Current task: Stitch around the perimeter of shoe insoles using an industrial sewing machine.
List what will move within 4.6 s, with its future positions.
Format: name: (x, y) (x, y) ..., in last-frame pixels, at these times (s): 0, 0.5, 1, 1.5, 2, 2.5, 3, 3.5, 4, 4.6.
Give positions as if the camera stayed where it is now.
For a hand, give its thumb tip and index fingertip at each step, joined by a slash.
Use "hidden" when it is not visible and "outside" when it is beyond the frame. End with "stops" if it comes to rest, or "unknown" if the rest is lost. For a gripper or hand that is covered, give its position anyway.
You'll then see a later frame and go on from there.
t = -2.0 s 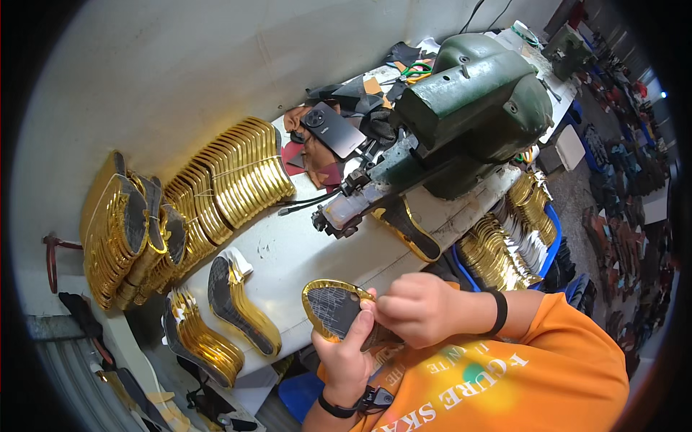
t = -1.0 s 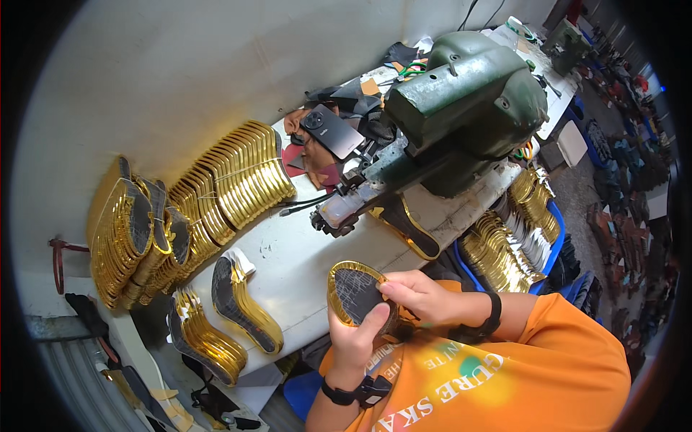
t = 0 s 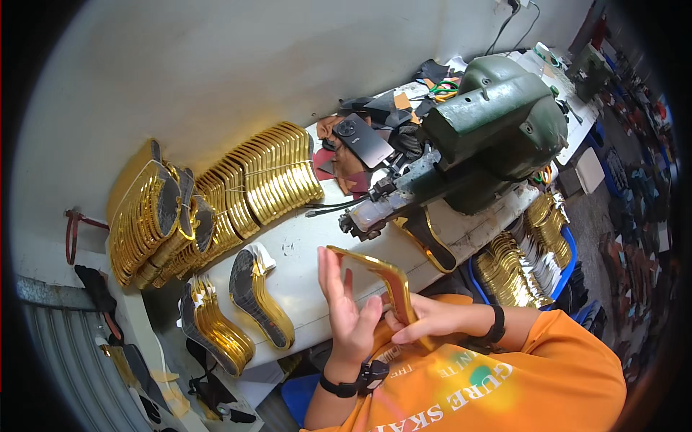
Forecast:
gold-edged dark insole: (389, 279) (383, 304) (383, 299) (380, 308) (423, 231) (429, 229) stops
gold-edged dark insole: (249, 297) (249, 297) (249, 297) (249, 297) (249, 291) (325, 299) (361, 303) (359, 302) (393, 310) (345, 305)
left hand: (374, 301)/(324, 252) (348, 293)/(302, 264) (327, 278)/(315, 269) (349, 287)/(336, 276) (275, 306)/(241, 306) (357, 319)/(323, 300) (350, 323)/(350, 297) (347, 318)/(341, 282) (372, 311)/(353, 298) (362, 320)/(348, 287)
right hand: (395, 340)/(373, 310) (403, 360)/(374, 340) (397, 338)/(377, 328) (415, 319)/(379, 340) (427, 254)/(439, 222) (392, 309)/(378, 276) (399, 291)/(394, 307) (405, 284)/(395, 301) (412, 289)/(403, 283) (397, 308)/(394, 304)

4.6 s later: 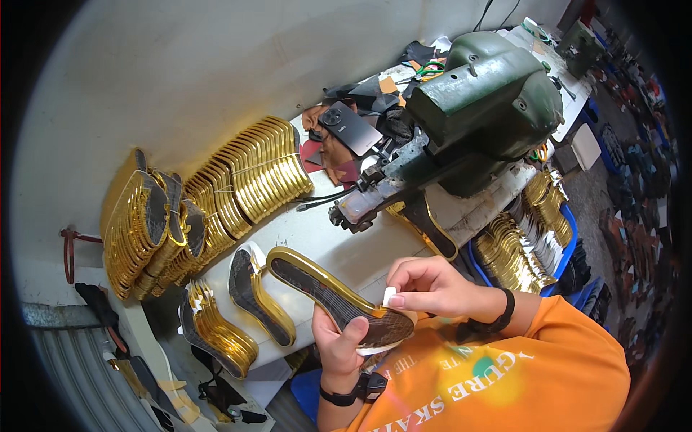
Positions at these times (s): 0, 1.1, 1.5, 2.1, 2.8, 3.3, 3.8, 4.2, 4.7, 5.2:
gold-edged dark insole: (341, 303) (326, 294) (341, 277) (342, 232) (355, 200) (353, 201) (344, 191) (334, 193) (339, 210) (354, 208)
left hand: (359, 318)/(344, 284) (351, 293)/(320, 268) (337, 288)/(346, 265) (346, 289)/(337, 283) (360, 217)/(367, 169) (356, 213)/(346, 184) (339, 197)/(328, 178) (322, 195)/(312, 194) (318, 229)/(313, 243) (355, 231)/(360, 253)
right hand: (395, 303)/(392, 299) (389, 284)/(379, 266) (370, 304)/(391, 300) (394, 270)/(376, 258) (387, 271)/(377, 270) (384, 265)/(376, 268) (370, 237)/(371, 254) (364, 223)/(372, 249) (368, 215)/(374, 245) (388, 219)/(388, 208)

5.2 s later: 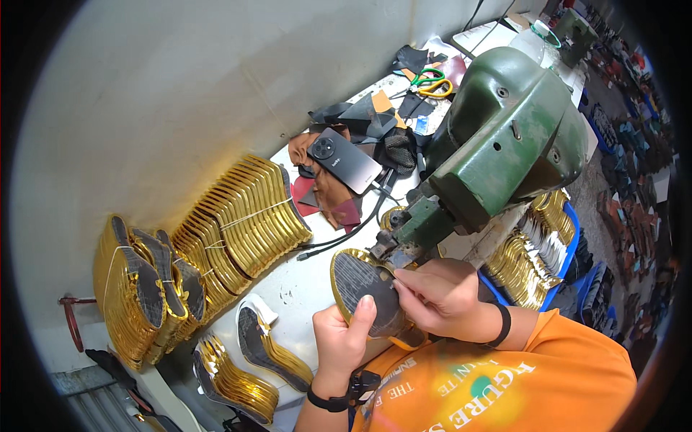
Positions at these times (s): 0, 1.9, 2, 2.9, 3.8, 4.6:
gold-edged dark insole: (370, 298) (376, 375) (377, 376) (382, 375) (382, 332) (434, 261)
left hand: (368, 298)/(374, 318) (394, 373)/(379, 352) (396, 373)/(380, 353) (411, 372)/(398, 356) (333, 363)/(339, 351) (287, 359)/(267, 373)
right hand: (403, 286)/(403, 277) (426, 386)/(411, 376) (425, 385)/(411, 376) (400, 359)/(418, 349) (416, 356)/(404, 319) (422, 313)/(420, 294)

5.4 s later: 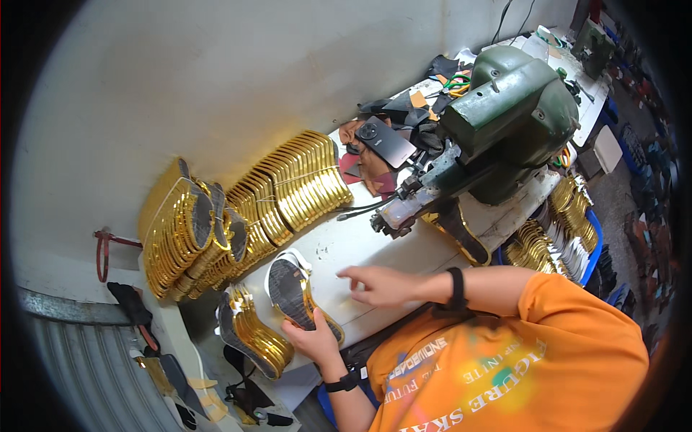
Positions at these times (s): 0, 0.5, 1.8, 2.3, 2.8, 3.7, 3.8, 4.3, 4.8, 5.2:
gold-edged dark insole: (292, 296) (285, 298) (282, 297) (282, 295) (281, 295) (267, 336) (263, 337) (264, 345) (310, 342) (372, 326)
gold-edged dark insole: hidden hidden hidden hidden hidden (290, 307) (284, 299) (282, 302) (277, 303) (290, 309)
left hand: (317, 311)/(293, 316) (314, 310)/(292, 316) (313, 309)/(291, 314) (313, 310)/(291, 314) (314, 310)/(291, 316) (288, 338)/(289, 325) (279, 347)/(288, 327) (277, 360)/(290, 342) (335, 348)/(302, 341) (369, 329)/(337, 322)
right hand: (353, 297)/(342, 279) (311, 285)/(301, 270) (305, 276)/(306, 270) (308, 276)/(309, 272) (307, 277)/(310, 272) (320, 310)/(307, 301) (319, 324)/(300, 314) (319, 336)/(304, 325) (336, 326)/(314, 315) (407, 304)/(392, 297)

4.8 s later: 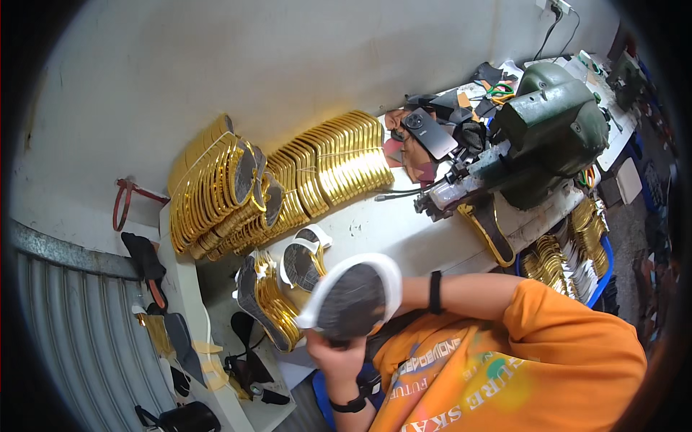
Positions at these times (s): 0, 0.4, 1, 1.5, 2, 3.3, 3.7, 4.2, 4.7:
gold-edged dark insole: (349, 305) (413, 294) (421, 295) (434, 301) (416, 299) (470, 266) (426, 292) (404, 285) (405, 249)
left hand: (359, 322)/(327, 311) (397, 307)/(369, 294) (440, 311)/(418, 277) (444, 324)/(426, 285) (434, 315)/(407, 277) (465, 261)/(455, 243) (442, 302)/(425, 277) (442, 306)/(410, 277) (428, 302)/(418, 276)
right hand: (360, 303)/(339, 288) (443, 282)/(428, 275) (477, 297)/(466, 289) (477, 286)/(469, 295) (472, 284)/(468, 286) (500, 264)/(499, 275) (463, 308)/(461, 306) (442, 312)/(447, 308) (447, 270)/(455, 273)

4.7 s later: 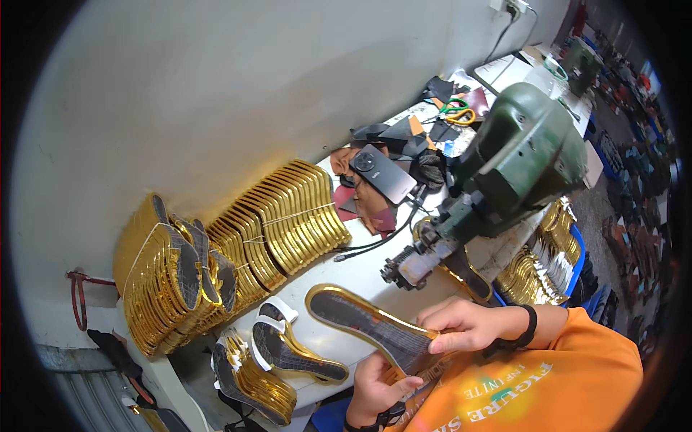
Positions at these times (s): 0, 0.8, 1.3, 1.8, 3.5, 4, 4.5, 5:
gold-edged dark insole: (381, 330) (388, 373) (397, 295) (405, 282) (389, 278) (401, 288) (411, 284) (412, 284)
left hand: (416, 377)/(399, 349) (442, 368)/(435, 359) (412, 305)/(398, 246) (416, 280)/(402, 244) (370, 263)/(358, 267) (386, 299)/(377, 313) (408, 284)/(410, 306) (404, 277)/(410, 302)
right hand: (430, 352)/(438, 345) (447, 372)/(450, 359) (440, 316)/(425, 313) (440, 318)/(428, 323) (414, 275)/(425, 300) (420, 273)/(431, 298) (440, 275)/(443, 269) (436, 264)/(439, 258)

